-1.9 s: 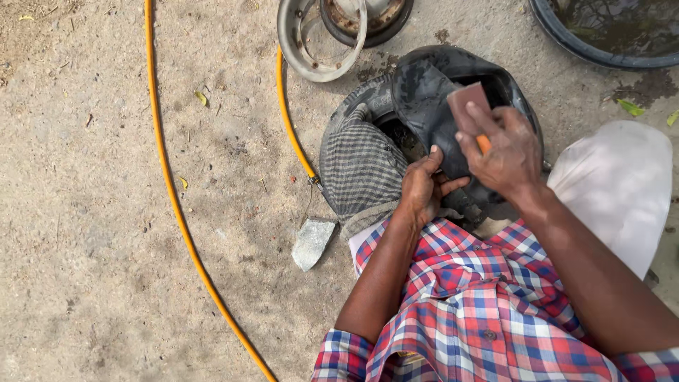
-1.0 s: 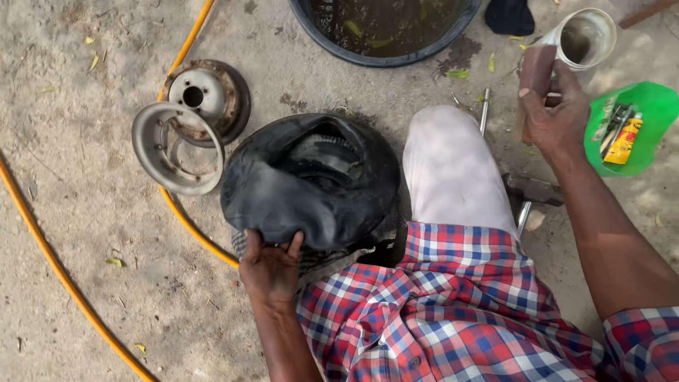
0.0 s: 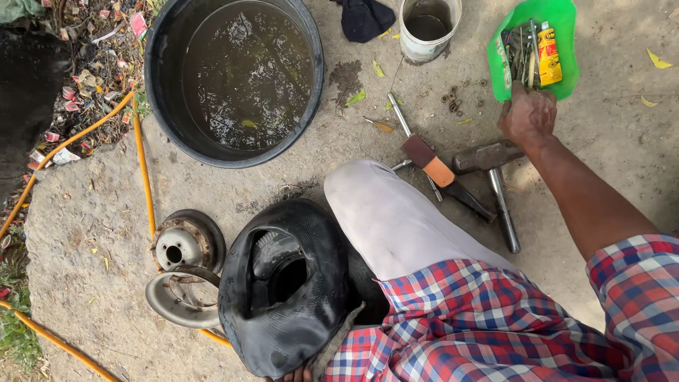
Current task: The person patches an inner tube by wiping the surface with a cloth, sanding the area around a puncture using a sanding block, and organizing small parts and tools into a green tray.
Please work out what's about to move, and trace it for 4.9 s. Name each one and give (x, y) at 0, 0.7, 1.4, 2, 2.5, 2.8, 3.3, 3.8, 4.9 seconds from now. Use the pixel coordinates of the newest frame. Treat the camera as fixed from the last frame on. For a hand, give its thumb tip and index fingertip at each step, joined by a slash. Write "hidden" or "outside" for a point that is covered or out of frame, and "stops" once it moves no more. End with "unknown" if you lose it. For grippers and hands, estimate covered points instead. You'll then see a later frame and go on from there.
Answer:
black rubber inner tube: (282, 295) (283, 297) (281, 295) (284, 290) (265, 249) stops
green plastic parts tray: (534, 51) (499, 83) (479, 115) (485, 110) (485, 110) (481, 115) (491, 104) (388, 244) (398, 234)
yellow glue tube: (548, 56) (548, 56) (548, 56) (481, 116) (439, 123) (367, 273) (319, 309) (193, 354) (223, 322)
left hand: (265, 357)/(280, 341) (272, 360)/(286, 347) (272, 358)/(284, 347) (277, 354)/(287, 344) (323, 296)/(311, 266) (347, 268)/(335, 245) (298, 281)/(309, 260) (307, 258)/(341, 232) (326, 239)/(352, 228)
right hand: (509, 104)/(516, 87) (455, 136)/(468, 119) (487, 128)/(478, 120) (487, 133)/(483, 119) (412, 187)/(403, 179) (508, 101)/(541, 72) (554, 83)/(550, 71) (400, 200)/(393, 181) (390, 268)/(372, 259)

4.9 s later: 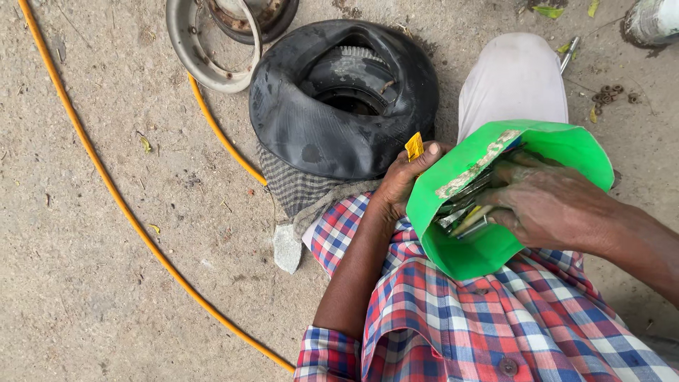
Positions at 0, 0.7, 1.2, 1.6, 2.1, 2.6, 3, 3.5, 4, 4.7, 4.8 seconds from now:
small blue tire patch: hidden hidden (515, 143) (515, 143) (515, 143) (515, 143) (515, 159) (514, 178) (566, 168) (544, 177) (549, 176)
right hand: (492, 218)/(469, 196) (502, 227)/(488, 209) (487, 243)/(470, 212) (506, 230)/(479, 196) (484, 206)/(467, 182) (507, 229)/(476, 205) (530, 173)/(521, 160) (534, 191)/(518, 179) (572, 173)/(558, 159) (553, 185)/(535, 172) (556, 183)/(540, 165)

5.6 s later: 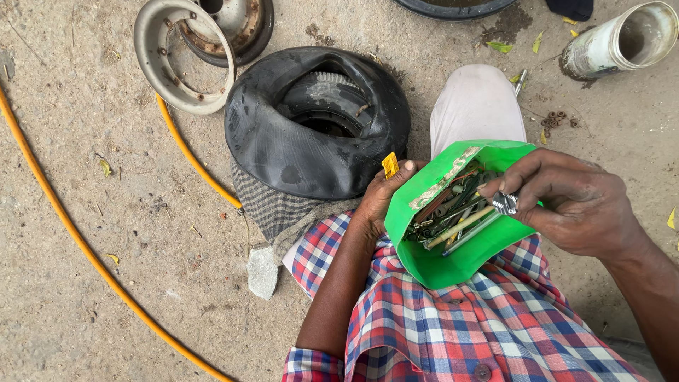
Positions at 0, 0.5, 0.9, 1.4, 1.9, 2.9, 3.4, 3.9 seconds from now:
green plastic parts tray: (465, 211) (467, 211) (472, 212) (464, 209) (463, 209) (465, 211) (480, 178) hidden
yellow glue tube: (390, 166) (390, 166) (393, 166) (390, 166) (390, 167) (389, 169) (531, 194) (531, 194)
small blue tire patch: (505, 203) (502, 207) (499, 211) (497, 214) (475, 204) (489, 179) (489, 179) hidden
left hand: (409, 161)/(426, 170) (407, 162)/(426, 169) (414, 163)/(429, 169) (409, 161)/(425, 168) (408, 163)/(425, 169) (407, 165)/(420, 171) (516, 220)/(520, 135) (236, 200)/(231, 198)
right hand: (518, 210)/(524, 212) (530, 196)/(519, 189) (496, 241)/(499, 236) (492, 215)/(499, 216) (469, 205)/(470, 205) (519, 174)/(524, 152) (550, 170)/(542, 153) unknown

